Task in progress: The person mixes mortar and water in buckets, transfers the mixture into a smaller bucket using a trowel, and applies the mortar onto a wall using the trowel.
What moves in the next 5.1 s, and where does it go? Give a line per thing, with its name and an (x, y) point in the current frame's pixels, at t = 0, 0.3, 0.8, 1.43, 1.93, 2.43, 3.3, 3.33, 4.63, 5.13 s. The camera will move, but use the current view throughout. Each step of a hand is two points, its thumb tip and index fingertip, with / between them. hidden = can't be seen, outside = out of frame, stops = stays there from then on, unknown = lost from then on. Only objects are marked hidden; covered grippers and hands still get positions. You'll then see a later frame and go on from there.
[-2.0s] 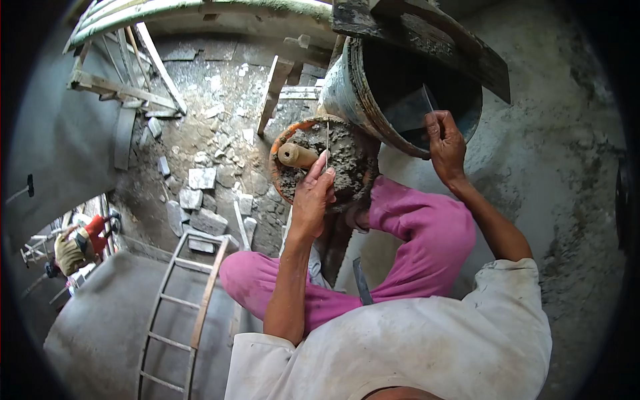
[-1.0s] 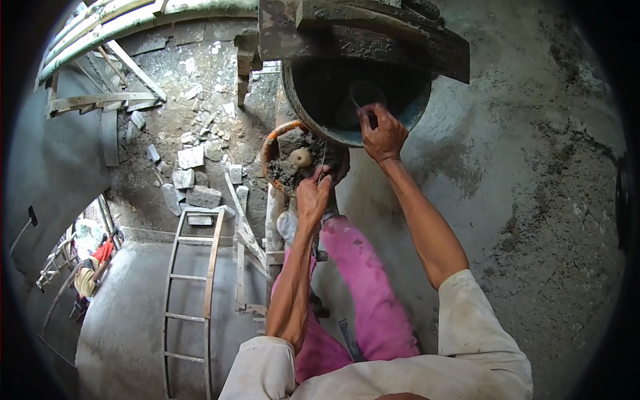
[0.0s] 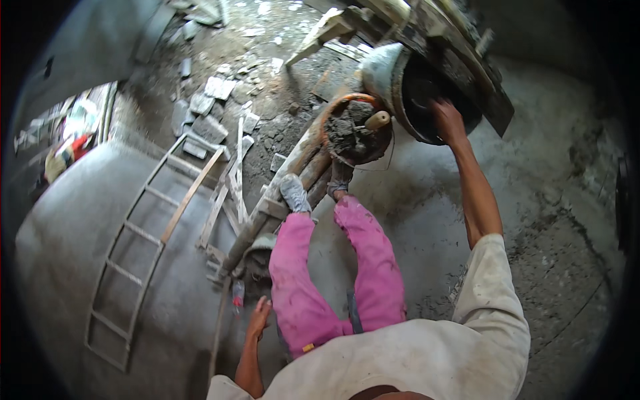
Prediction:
translucent plastic cup: (424, 98) (472, 116) (263, 270) (260, 290) (257, 257) (458, 147) hidden hidden hidden hidden
wooden-handled trowel: (367, 126) (367, 126) (367, 126) (367, 126) (367, 126) (367, 126) (370, 125) (370, 124) (225, 248) (235, 291)
left hand: (271, 303)/(266, 301) (281, 307)/(288, 296) (334, 293)/(310, 285) (343, 281)/(336, 276) (335, 294)/(327, 286) (293, 312)/(284, 303) (337, 336)/(330, 329) (339, 337)/(333, 330) (338, 336)/(348, 321) (345, 324)/(356, 308)
right hand: (435, 110)/(432, 106) (481, 142)/(476, 134) (300, 287)/(281, 288) (275, 291)/(273, 290) (281, 268)/(271, 267) (459, 155)/(459, 153) (398, 136)/(379, 121) (395, 132)/(379, 118) (222, 279)/(215, 268) (232, 319)/(225, 311)

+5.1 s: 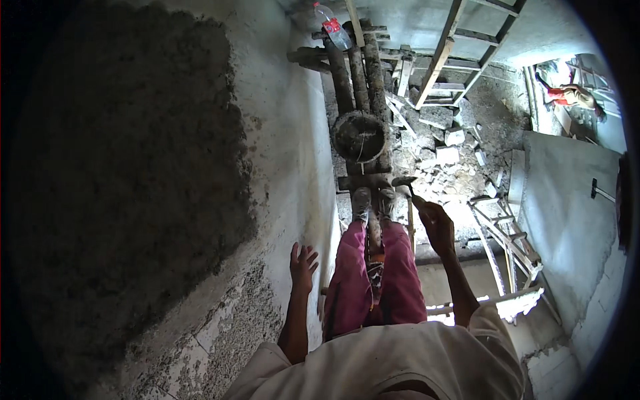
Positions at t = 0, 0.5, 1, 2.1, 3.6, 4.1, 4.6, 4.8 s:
wooden-handled trowel: (412, 192) (388, 151) (368, 133) (370, 137) (373, 148) (414, 128) (378, 105) (369, 107)
left hand: (303, 248)/(296, 243) (350, 175)/(336, 163) (367, 153)/(358, 139) (359, 145)/(358, 143) (369, 149)/(364, 139) (370, 161)/(362, 148) (382, 166)/(383, 152) (382, 167)/(383, 153)
right hand: (420, 214)/(427, 205) (396, 169)/(402, 162) (367, 139)/(372, 133) (368, 138)/(371, 137) (374, 153)/(370, 148) (407, 139)/(394, 133) (378, 127)/(383, 120) (370, 127)/(375, 121)

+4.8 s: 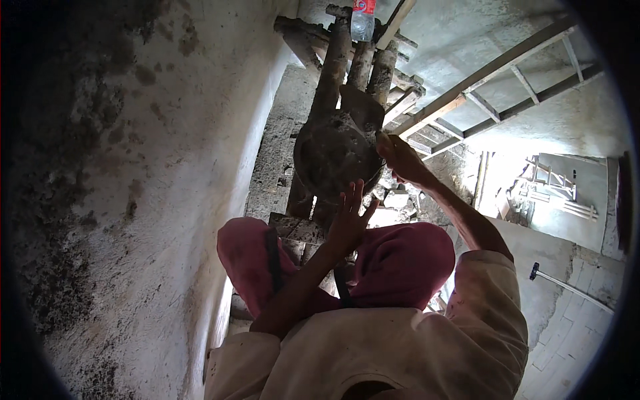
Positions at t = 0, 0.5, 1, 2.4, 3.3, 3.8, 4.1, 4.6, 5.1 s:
wooden-handled trowel: (372, 122) (371, 114) (370, 115) (376, 143) (392, 148) (353, 135) (340, 151) (361, 151) (352, 160)
left hand: (366, 220)/(376, 198) (367, 217)/(377, 203) (375, 217)/(378, 203) (361, 211)/(372, 193) (319, 167)/(282, 156) (309, 161)/(291, 156) stops
right hand: (380, 148)/(383, 143) (390, 143)/(388, 130) (388, 123)/(384, 118) (398, 149)/(385, 142) (414, 178)/(411, 157) (373, 133)/(371, 123) (347, 154)/(353, 152) (369, 129)/(372, 136) (360, 153)/(364, 155)

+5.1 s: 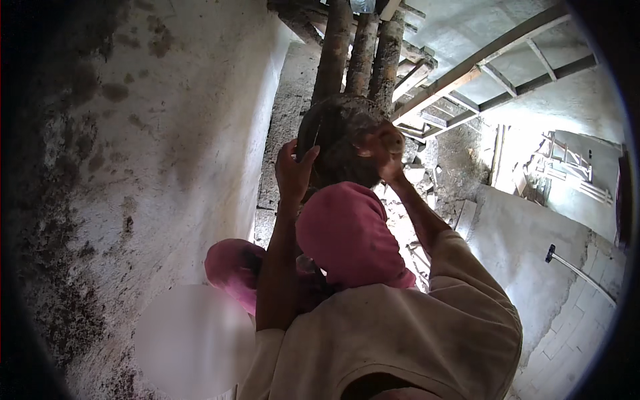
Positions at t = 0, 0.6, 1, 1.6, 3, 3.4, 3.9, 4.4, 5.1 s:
wooden-handled trowel: (360, 146) (356, 115) (374, 154) (373, 122) (391, 150) (359, 115) (383, 146) (368, 150) (354, 147)
right hand: (368, 138)/(372, 140) (371, 81)/(374, 88) (391, 151)/(396, 156) (386, 105)/(385, 111) (411, 158)/(410, 151) (380, 99)/(376, 105) (392, 137)/(398, 132) (378, 147)/(385, 149) (368, 137)/(372, 137)

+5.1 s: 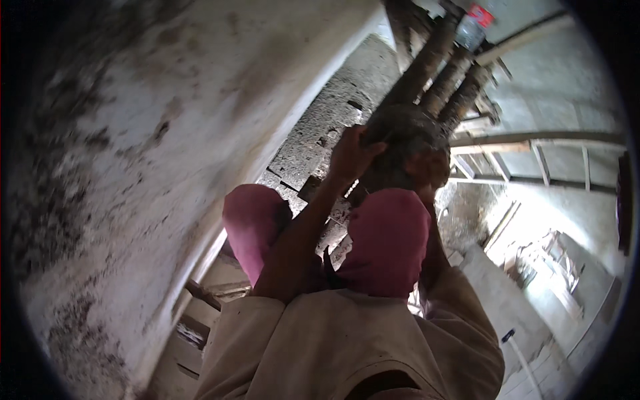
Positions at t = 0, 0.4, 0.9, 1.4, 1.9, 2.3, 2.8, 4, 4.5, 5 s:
wooden-handled trowel: (408, 160) (438, 159) (424, 168) (435, 131) (427, 166) (420, 165) (423, 151) (430, 173) (440, 144) (440, 180)
left hand: (380, 144)/(360, 127) (385, 144)/(364, 127) (373, 147)/(355, 130) (367, 148)/(349, 135) (373, 143)/(354, 128) (372, 143)/(353, 129) (375, 145)/(355, 127) (368, 158)/(350, 140) (371, 143)/(352, 128) (372, 145)/(351, 128)
right hand: (426, 158)/(428, 159) (461, 152)/(461, 149) (441, 172)/(444, 172) (446, 122)/(446, 131) (438, 155)/(441, 161) (429, 162)/(430, 172) (443, 141)/(445, 141) (437, 178)/(441, 186) (454, 133)/(452, 132) (461, 182)/(459, 181)

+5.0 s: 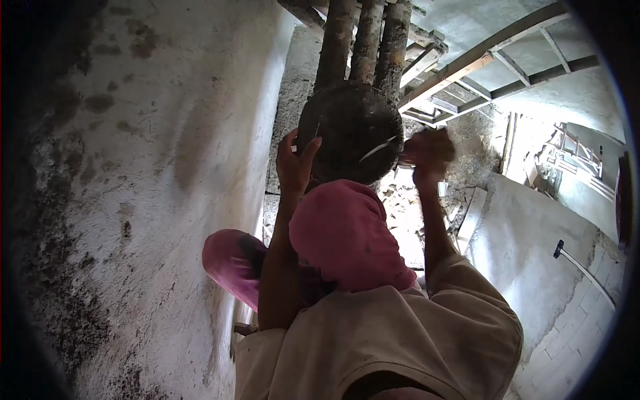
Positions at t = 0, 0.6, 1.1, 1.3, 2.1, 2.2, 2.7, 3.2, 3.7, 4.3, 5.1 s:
wooden-handled trowel: (392, 144) (389, 147) (371, 118) (379, 152) (379, 154) (395, 151) (358, 140) (359, 117) (375, 150) (393, 151) (420, 173)
left hand: (318, 141)/(296, 133) (315, 144)/(295, 135) (318, 142)/(295, 134) (319, 142)/(297, 134) (317, 143)/(294, 134) (317, 142)/(294, 134) (321, 140)/(301, 132) (319, 140)/(298, 132) (324, 142)/(300, 131) (291, 246)/(272, 225) (310, 365)/(292, 348)
right hand: (415, 135)/(414, 135) (407, 149)/(420, 151) (379, 114)/(386, 111) (390, 151)/(397, 150) (396, 159)/(408, 164) (408, 152)/(419, 156) (370, 136)/(377, 138) (370, 102)/(375, 107) (389, 169)/(396, 151) (395, 168)/(398, 157) (424, 231)/(426, 208)

